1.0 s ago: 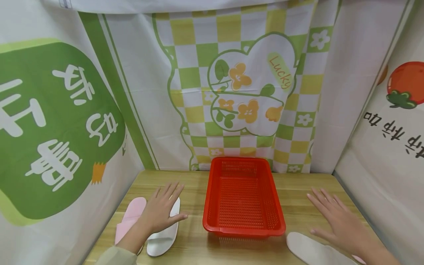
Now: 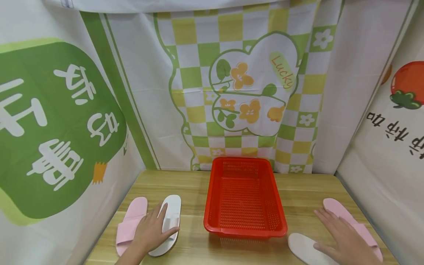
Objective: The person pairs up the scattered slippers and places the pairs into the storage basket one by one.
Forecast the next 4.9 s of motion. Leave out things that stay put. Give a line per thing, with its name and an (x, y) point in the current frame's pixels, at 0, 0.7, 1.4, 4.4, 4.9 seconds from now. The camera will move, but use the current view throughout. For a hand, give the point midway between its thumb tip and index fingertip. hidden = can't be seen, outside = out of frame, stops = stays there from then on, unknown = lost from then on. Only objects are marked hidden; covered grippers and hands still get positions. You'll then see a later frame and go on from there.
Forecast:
white slipper: (168, 225) (169, 223) (168, 223) (166, 220) (170, 216)
left hand: (169, 213) (167, 215) (165, 217) (159, 220) (162, 214)
right hand: (305, 225) (308, 238) (310, 249) unknown

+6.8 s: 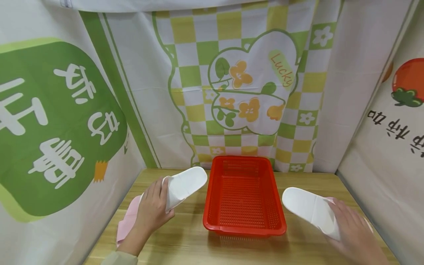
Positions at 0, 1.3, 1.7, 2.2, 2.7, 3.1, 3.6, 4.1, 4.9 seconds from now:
white slipper: (176, 190) (194, 185) (202, 186) (209, 189) (215, 190) (218, 192) (221, 194) (223, 195) (223, 198)
white slipper: (321, 213) (314, 196) (312, 193) (304, 194) (294, 194) (290, 194) (285, 195) (280, 196) (271, 198)
left hand: (165, 191) (181, 187) (188, 187) (195, 188) (200, 190) (203, 191) (207, 193) (211, 195) (217, 196)
right hand: (318, 215) (310, 199) (308, 196) (300, 196) (290, 195) (286, 195) (280, 195) (274, 198) (267, 200)

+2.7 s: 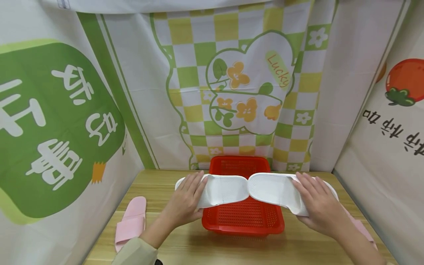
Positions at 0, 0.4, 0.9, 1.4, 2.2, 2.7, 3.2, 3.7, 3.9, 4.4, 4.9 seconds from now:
white slipper: (213, 190) (216, 191) (220, 193) (222, 195) (222, 197) (222, 200) (225, 201) (226, 202) (228, 202) (230, 204) (231, 205)
white slipper: (291, 192) (287, 192) (282, 194) (278, 195) (269, 197) (265, 197) (263, 198) (261, 199) (260, 200) (259, 201) (257, 203)
left hand: (199, 190) (201, 191) (206, 192) (210, 194) (215, 196) (218, 197) (220, 198) (222, 199) (224, 199) (225, 200) (227, 201)
right hand: (287, 194) (283, 193) (278, 194) (272, 197) (265, 199) (261, 199) (259, 200) (256, 201) (256, 202) (254, 203) (252, 203)

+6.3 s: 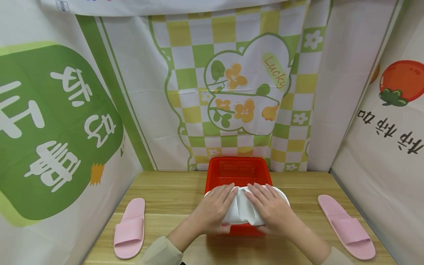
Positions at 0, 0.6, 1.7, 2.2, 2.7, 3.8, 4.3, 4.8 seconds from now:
right hand: (243, 206) (241, 207) (242, 213) stops

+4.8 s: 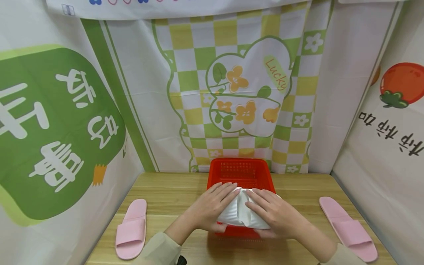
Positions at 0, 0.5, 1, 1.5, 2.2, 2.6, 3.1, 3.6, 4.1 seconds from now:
white slipper: (233, 208) (233, 203) (234, 197) (236, 188) (241, 182) (241, 178) (240, 174) (243, 173) (245, 173)
white slipper: (247, 210) (248, 207) (248, 202) (249, 195) (251, 191) (250, 186) (248, 183) stops
left hand: (228, 205) (226, 202) (221, 201) (215, 203) (207, 209) (205, 211) (204, 212) unknown
right hand: (243, 213) (243, 210) (243, 205) (244, 198) (246, 193) (245, 188) (242, 184) (243, 181) (242, 180)

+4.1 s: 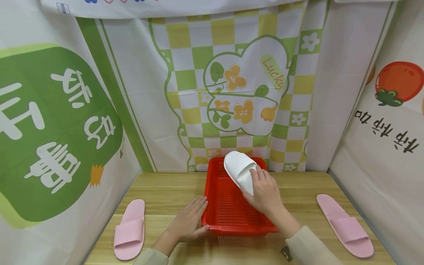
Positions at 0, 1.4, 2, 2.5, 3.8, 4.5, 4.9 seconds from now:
white slipper: (243, 172) (247, 175) (247, 178) (249, 183) (250, 191) stops
white slipper: (248, 179) (251, 181) (251, 184) (252, 188) (253, 196) stops
right hand: (241, 179) (238, 180) (238, 182) (238, 185) (239, 191) stops

